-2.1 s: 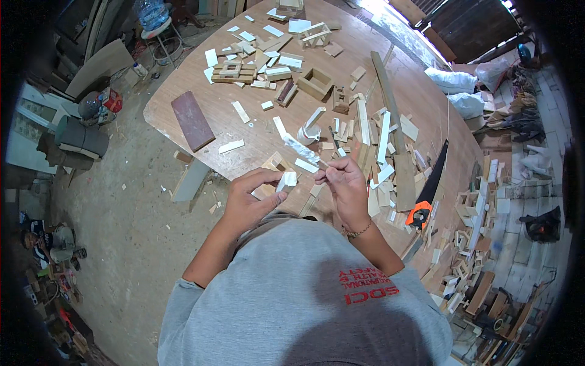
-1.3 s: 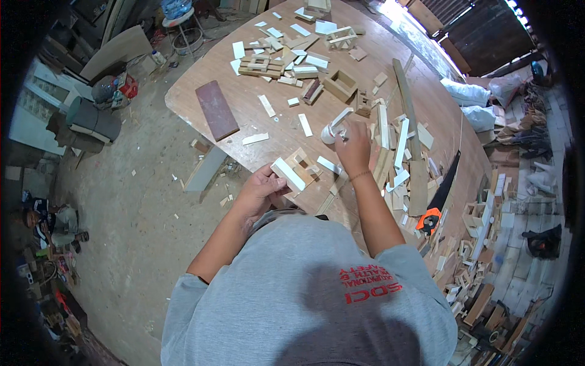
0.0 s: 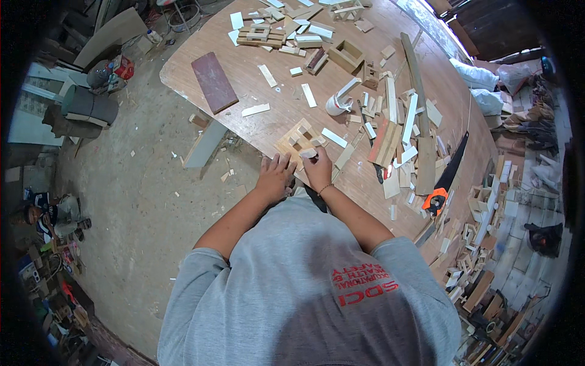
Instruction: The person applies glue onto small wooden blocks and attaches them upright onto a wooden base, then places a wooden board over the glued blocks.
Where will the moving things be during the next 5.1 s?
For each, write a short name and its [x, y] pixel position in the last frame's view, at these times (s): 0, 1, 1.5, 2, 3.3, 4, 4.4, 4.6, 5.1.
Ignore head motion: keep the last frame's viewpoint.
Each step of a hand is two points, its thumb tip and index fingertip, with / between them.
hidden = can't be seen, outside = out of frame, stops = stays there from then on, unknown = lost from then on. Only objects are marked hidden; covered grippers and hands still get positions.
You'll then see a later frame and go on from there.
left hand: [290, 191]/[295, 163] [288, 191]/[296, 164] [286, 192]/[295, 163] [285, 192]/[296, 162] [286, 192]/[295, 163] [289, 183]/[292, 167] [285, 154]/[284, 137] [288, 157]/[287, 143] [288, 156]/[286, 150]

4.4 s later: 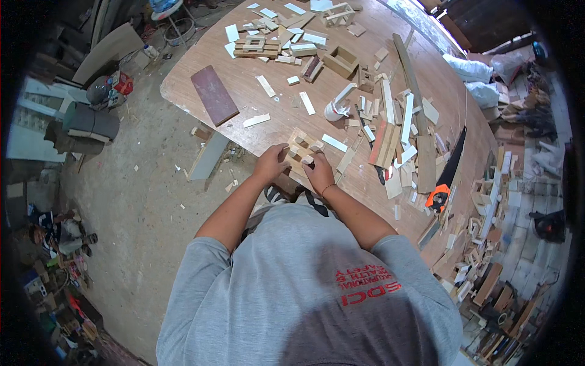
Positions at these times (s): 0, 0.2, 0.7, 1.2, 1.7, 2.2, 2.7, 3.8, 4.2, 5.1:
square wooden base board with posts: [302, 153] [301, 155] [300, 155] [300, 155] [300, 154] [300, 154] [299, 153] [298, 157] [301, 135] [293, 138]
small wooden block: [293, 154] [292, 154] [292, 156] [292, 157] [292, 157] [291, 156] [290, 157] [289, 165] [286, 154] hidden
left hand: [287, 162]/[285, 146] [290, 165]/[288, 151] [290, 164]/[287, 158] [289, 165]/[288, 157] [290, 166]/[285, 156] [289, 165]/[287, 155] [289, 164]/[287, 156] [282, 163]/[282, 163] [277, 140]/[277, 135] [270, 142]/[269, 127]
right hand: [304, 166]/[309, 157] [304, 166]/[309, 157] [305, 165]/[309, 158] [305, 165]/[309, 159] [306, 168]/[310, 157] [304, 166]/[307, 159] [304, 166]/[308, 158] [315, 162]/[310, 153] [329, 130]/[319, 133] [312, 142]/[314, 138]

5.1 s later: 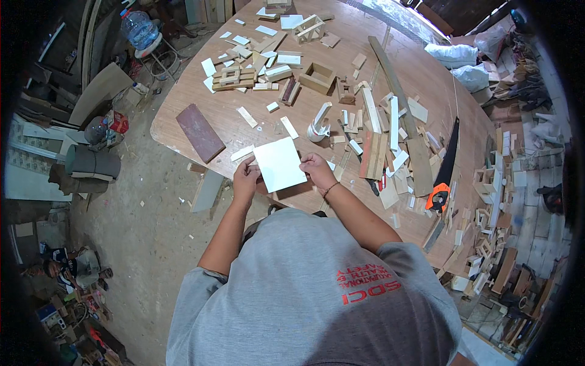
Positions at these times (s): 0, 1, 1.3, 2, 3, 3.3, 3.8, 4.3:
square wooden base board with posts: [280, 165] [261, 187] [263, 189] hidden [259, 189] [267, 201] [274, 203] [274, 199]
small wooden block with a dark spot: hidden [281, 168] [281, 168] [272, 172] [310, 197] [300, 208] stops
small wooden block: hidden [269, 178] [259, 188] hidden [261, 206] [273, 216] [276, 212] [274, 210]
left hand: [258, 172]/[256, 157] [238, 185]/[247, 175] [229, 190]/[249, 180] unknown
right hand: [299, 166]/[300, 161] [289, 198]/[280, 194] [287, 206]/[278, 203] [278, 175]/[273, 162] [314, 202]/[314, 186] [309, 211]/[307, 196] [301, 213]/[299, 199] [302, 211]/[297, 197]

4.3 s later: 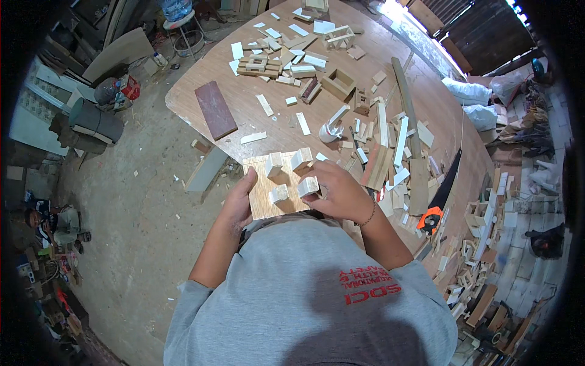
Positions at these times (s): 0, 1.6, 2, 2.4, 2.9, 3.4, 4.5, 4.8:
square wooden base board with posts: [281, 183] hidden [296, 176] [297, 177] [297, 179] [299, 176] [312, 177] [310, 172]
small wooden block with a dark spot: [309, 187] [327, 177] [326, 177] [327, 179] [328, 180] [329, 179] [344, 189] [343, 184]
small wooden block: [279, 194] hidden [296, 186] [296, 187] [298, 188] [300, 186] [313, 195] [311, 191]
right hand: [308, 198]/[306, 183] [321, 189]/[321, 173] [320, 189]/[321, 175] [321, 191]/[321, 175] [323, 193]/[323, 176] [323, 194]/[327, 166] [345, 192]/[341, 154] [344, 188]/[341, 153]

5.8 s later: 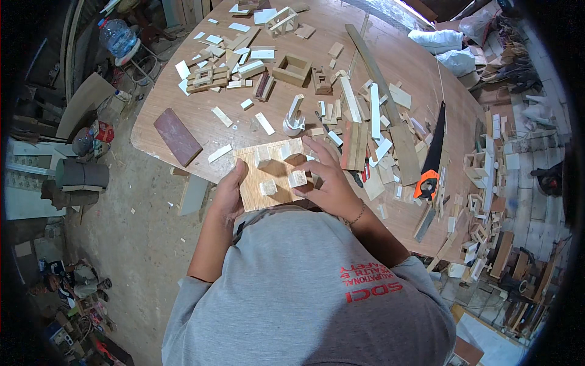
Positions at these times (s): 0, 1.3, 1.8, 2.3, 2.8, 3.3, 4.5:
square wooden base board with posts: [272, 174] [248, 148] [254, 146] [272, 160] [262, 161] [256, 169] [242, 143]
small wooden block with a dark spot: [297, 178] [279, 163] [291, 169] hidden hidden hidden hidden
small wooden block: [268, 188] [253, 185] [261, 181] hidden hidden hidden hidden
right hand: [298, 190]/[298, 171] [311, 147]/[300, 141] [309, 131]/[292, 132] [309, 126]/[289, 131] [290, 142]/[282, 135] [280, 150]/[274, 146] [274, 133]/[267, 130]

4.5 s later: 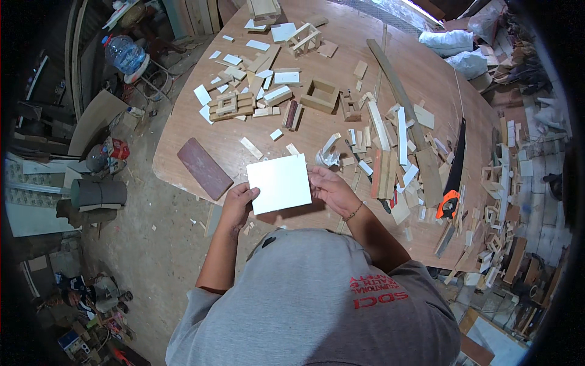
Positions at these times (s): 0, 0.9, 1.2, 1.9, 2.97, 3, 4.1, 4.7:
square wooden base board with posts: [279, 184] [332, 63] [325, 74] [324, 81] [329, 62] [328, 63] [277, 151] [274, 152]
left hand: [257, 187]/[262, 187] [304, 51]/[308, 55] [301, 65]/[305, 69] [301, 72]/[303, 77] [295, 63]/[306, 72] [291, 64]/[306, 75] [263, 165]/[268, 150] [263, 164]/[265, 152]
right hand: [313, 175]/[304, 170] [359, 68]/[355, 71] [346, 79]/[344, 81] [344, 85]/[342, 86] [349, 69]/[346, 68] [348, 71]/[345, 69] [341, 89]/[349, 89] [319, 79]/[323, 75]

